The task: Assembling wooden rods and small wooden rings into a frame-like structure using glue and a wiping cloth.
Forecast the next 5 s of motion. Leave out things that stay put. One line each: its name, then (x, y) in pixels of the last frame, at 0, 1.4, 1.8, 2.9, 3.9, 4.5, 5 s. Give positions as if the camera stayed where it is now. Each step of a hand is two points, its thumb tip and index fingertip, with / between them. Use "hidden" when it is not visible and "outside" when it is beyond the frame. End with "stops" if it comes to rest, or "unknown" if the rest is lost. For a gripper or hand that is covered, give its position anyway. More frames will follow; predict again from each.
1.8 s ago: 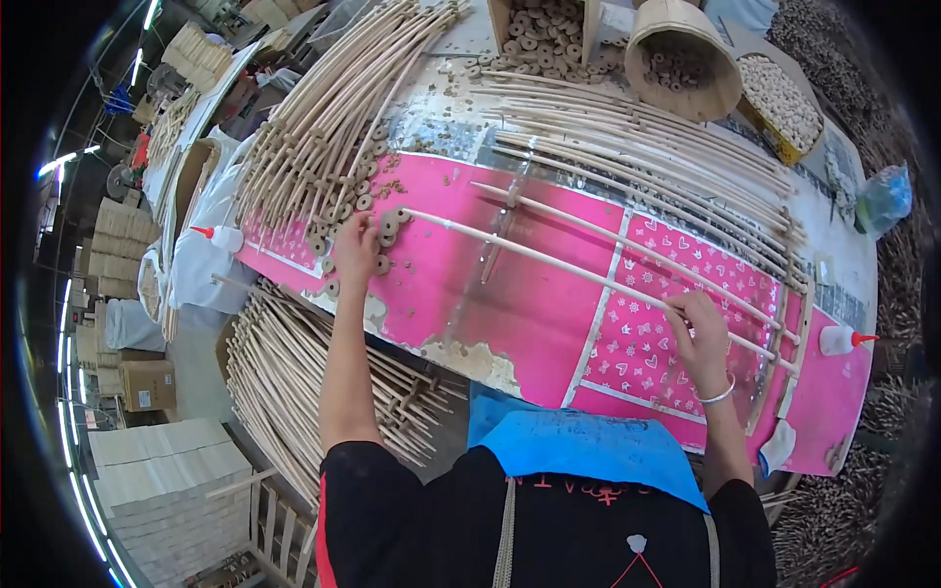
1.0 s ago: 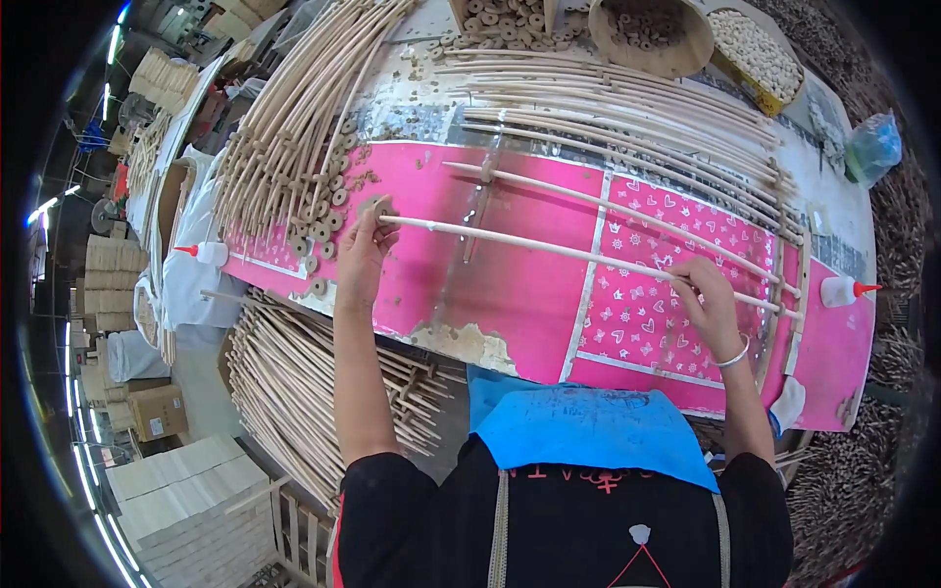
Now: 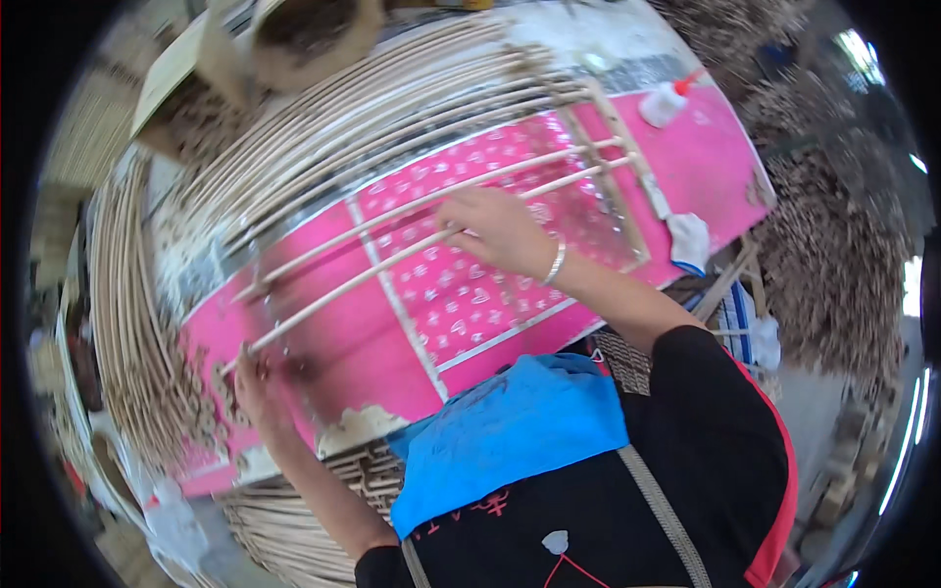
wooden rod with rings: (419, 245) (436, 232) stops
wooden rod with rings: hidden hidden hidden hidden (394, 221) (407, 259) (436, 256)
small wooden ring: (247, 353) (277, 312) (277, 317) stops
small wooden ring: hidden hidden hidden (226, 356) (229, 346) (261, 344) (261, 348)
left hand: (239, 360)/(245, 341) (289, 322)/(273, 302) (291, 323)/(274, 303) (230, 360)/(227, 348) (221, 358)/(223, 342) (251, 354)/(238, 339) (257, 357)/(241, 341)
right hand: (447, 238)/(446, 224) (472, 217)/(475, 210) (469, 214)/(471, 205) (464, 188)/(462, 180) (450, 196)/(443, 186) (463, 239)/(465, 229) (456, 253)/(461, 243)

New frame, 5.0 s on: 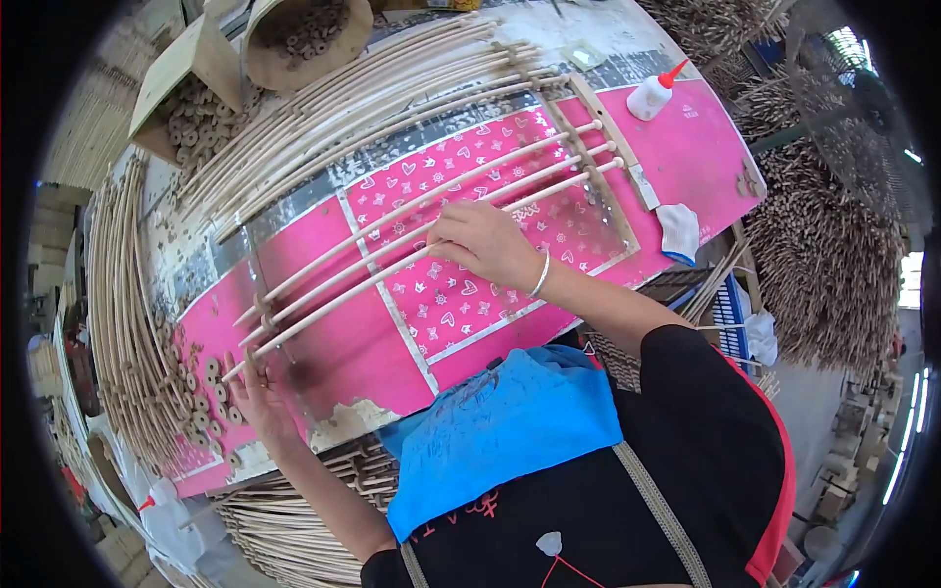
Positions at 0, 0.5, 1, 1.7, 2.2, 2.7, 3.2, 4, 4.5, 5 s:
wooden rod with rings: hidden hidden hidden (391, 134) (367, 175) (386, 221) (376, 235) (390, 190) (401, 186) (406, 190)
small wooden ring: (250, 357) (260, 354) (276, 348) stops
small wooden ring: hidden hidden hidden (215, 376) (219, 363) (208, 364) (224, 359) (226, 291) (248, 279) (255, 281)
left hand: (245, 366)/(230, 352) (249, 382)/(235, 377) (285, 359)/(267, 341) (232, 388)/(215, 380) (227, 369)/(207, 359) (207, 375)/(211, 363) (224, 367)/(225, 355) (221, 309)/(225, 300) (238, 292)/(228, 266) (257, 286)/(255, 268)
right hand: (433, 252)/(438, 242) (442, 245)/(444, 234) (455, 246)/(456, 234) (416, 136)/(410, 122) (412, 155)/(410, 147) (425, 210)/(422, 200) (418, 218)/(417, 209) (414, 178)/(422, 174) stops

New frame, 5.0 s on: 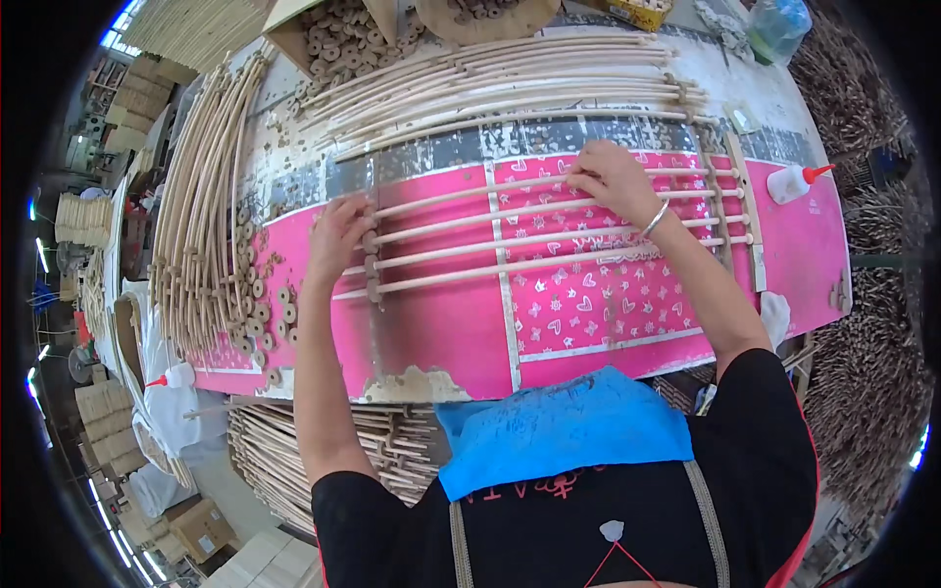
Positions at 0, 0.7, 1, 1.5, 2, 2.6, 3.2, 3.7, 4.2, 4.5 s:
wooden rod with rings: hidden (526, 118) (513, 123) (496, 176) (502, 199) (508, 258) (546, 276) (561, 274) (554, 276) (542, 277)
small wooden ring: hidden hidden (287, 292) (273, 269) (282, 277) (330, 306) (346, 315) (381, 322) (373, 312) (377, 312)
left hand: (367, 221)/(370, 202) (271, 294)/(263, 280) (296, 298)/(280, 282) (277, 268)/(290, 259) (274, 279)/(291, 268) (316, 305)/(331, 296) (332, 317)/(342, 307) (342, 327)/(331, 315) (367, 324)/(351, 297) (380, 324)/(366, 297)
right hand: (570, 181)/(578, 176) (558, 122)/(560, 114) (569, 128)/(569, 118) (558, 175)/(559, 165) (571, 197)/(571, 188) (573, 256)/(579, 245) (566, 288)/(571, 274) (576, 285)/(582, 275) (577, 281)/(580, 270) (585, 280)/(588, 270)

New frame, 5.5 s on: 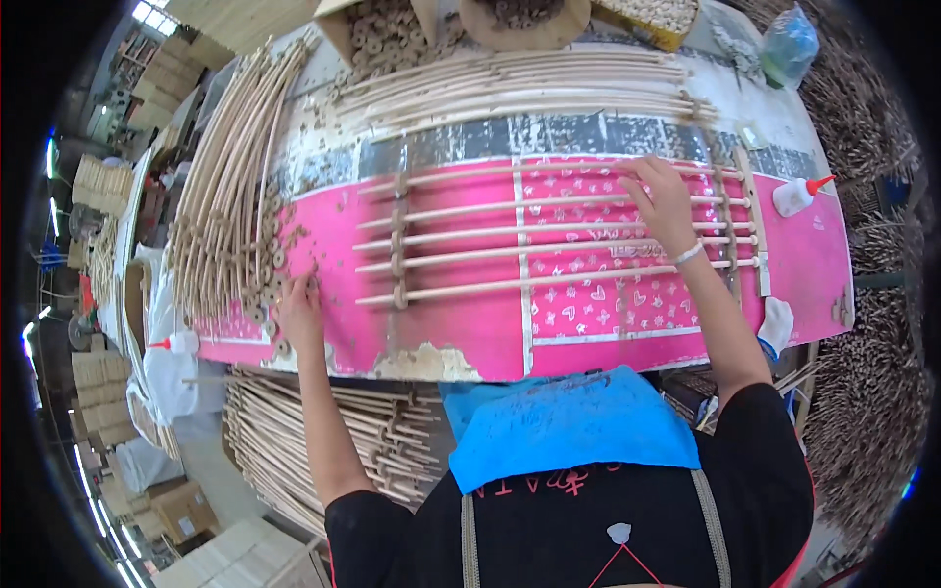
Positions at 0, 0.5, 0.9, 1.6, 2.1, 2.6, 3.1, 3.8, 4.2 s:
wooden rod with rings: hidden (555, 111) (558, 117) (512, 155) (511, 164) (526, 156) (537, 132) (561, 148) (559, 147)
small wooden ring: (310, 284) (311, 269) (322, 256) (311, 224) (337, 216) (350, 201) (356, 161) (390, 157) (398, 159)
left hand: (314, 293)/(306, 273) (319, 275)/(311, 262) (328, 262)/(322, 250) (294, 231)/(310, 221) (321, 219)/(333, 209) (334, 203)/(346, 197) (335, 168)/(350, 164) (359, 164)/(358, 144) (389, 158)/(393, 144)
right hand: (623, 183)/(623, 170) (578, 122)/(576, 110) (578, 118)/(579, 113) (577, 149)/(576, 144) (574, 160)/(574, 151) (570, 153)/(574, 147) (555, 132)/(561, 130) (567, 148)/(572, 146) (577, 148)/(581, 148)

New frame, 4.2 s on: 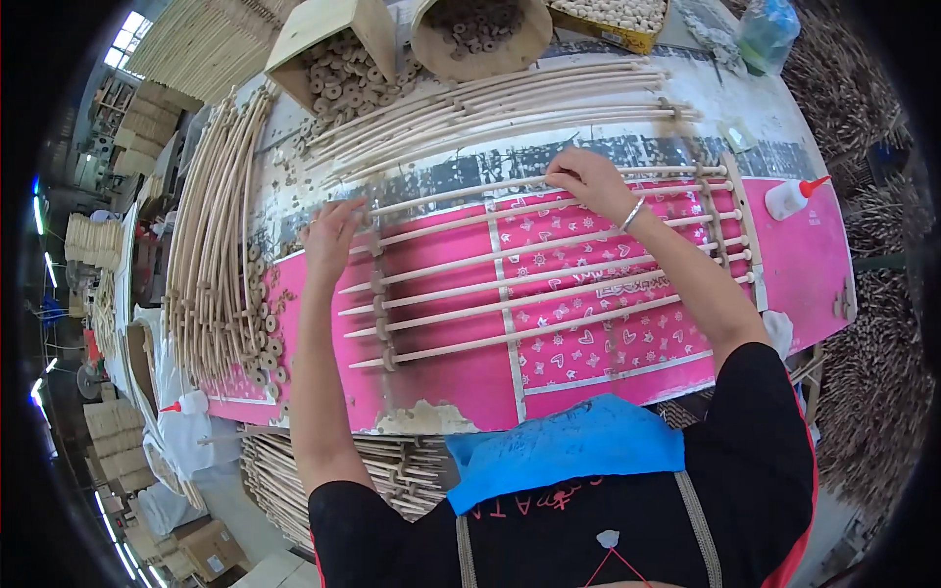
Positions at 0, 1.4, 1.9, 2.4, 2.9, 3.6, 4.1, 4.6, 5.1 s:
wooden rod with rings: (537, 207) (548, 205) (556, 200) (443, 221) (290, 497) (337, 527) hidden hidden hidden
wooden rod with rings: (529, 181) (545, 189) (555, 189) (423, 212) (286, 500) (334, 532) hidden hidden hidden
small wooden ring: (375, 245) (376, 245) (387, 235) (317, 295) hidden hidden hidden hidden hidden
small wooden ring: (368, 215) (360, 226) (374, 224) (303, 281) hidden hidden hidden hidden hidden
left hand: (359, 216)/(360, 199) (466, 233)/(469, 191) (470, 218)/(489, 184) (428, 237)/(448, 204) (307, 508)/(283, 502) (340, 531)/(329, 531) (336, 532)/(324, 534) (420, 345)/(417, 326) (502, 268)/(510, 243)
right hand: (549, 179)/(553, 178) (521, 190)/(524, 188) (558, 196)/(557, 190) (621, 219)/(610, 205) (527, 253)/(515, 245) (544, 268)/(535, 262) (542, 287)/(535, 278) (545, 377)/(538, 371) (539, 380)/(532, 374)

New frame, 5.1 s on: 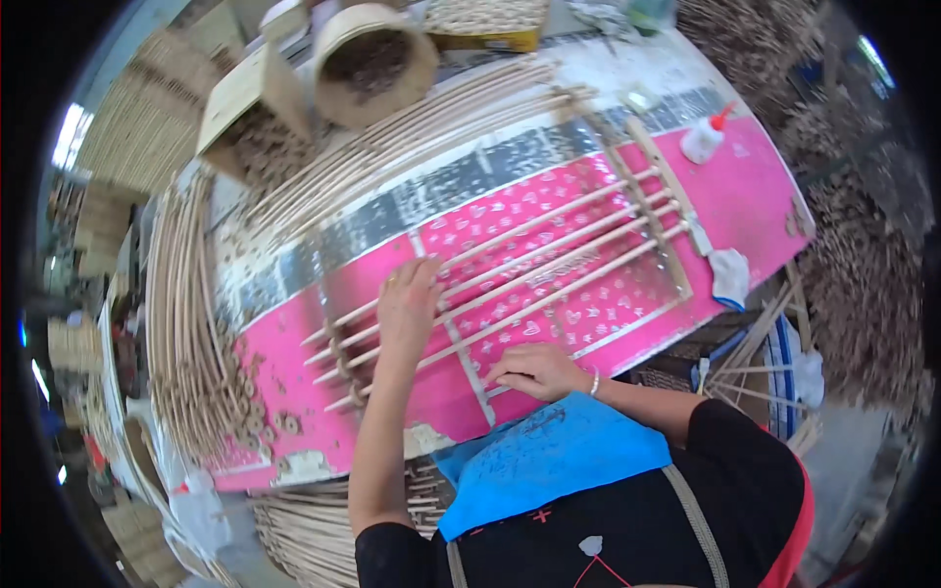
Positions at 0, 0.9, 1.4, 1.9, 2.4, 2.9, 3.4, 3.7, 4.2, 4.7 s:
wooden rod with rings: (478, 250) (478, 250) (484, 246) (469, 248) (413, 269) outside hidden hidden hidden hidden
wooden rod with rings: (485, 276) (485, 276) (487, 251) (482, 252) (419, 271) (315, 587) hidden hidden hidden hidden
wooden rod with rings: (493, 294) (493, 294) (493, 294) (493, 294) (493, 294) (493, 294) (493, 294) (493, 294) (440, 263) (480, 315)
left hand: (437, 289)/(437, 264) (446, 306)/(444, 292) (410, 294)/(407, 285) (403, 287)/(400, 281) (379, 303)/(381, 291) outside outside outside (339, 492)/(320, 480) (449, 350)/(441, 312)
right hand: (499, 383)/(492, 380) (490, 383)/(480, 381) (490, 382)/(482, 379) (490, 384)/(481, 380) (501, 376)/(495, 371) (518, 344)/(510, 344) (519, 295)/(510, 288) (502, 224)/(489, 191) (474, 270)/(472, 260) (473, 332)/(472, 326)

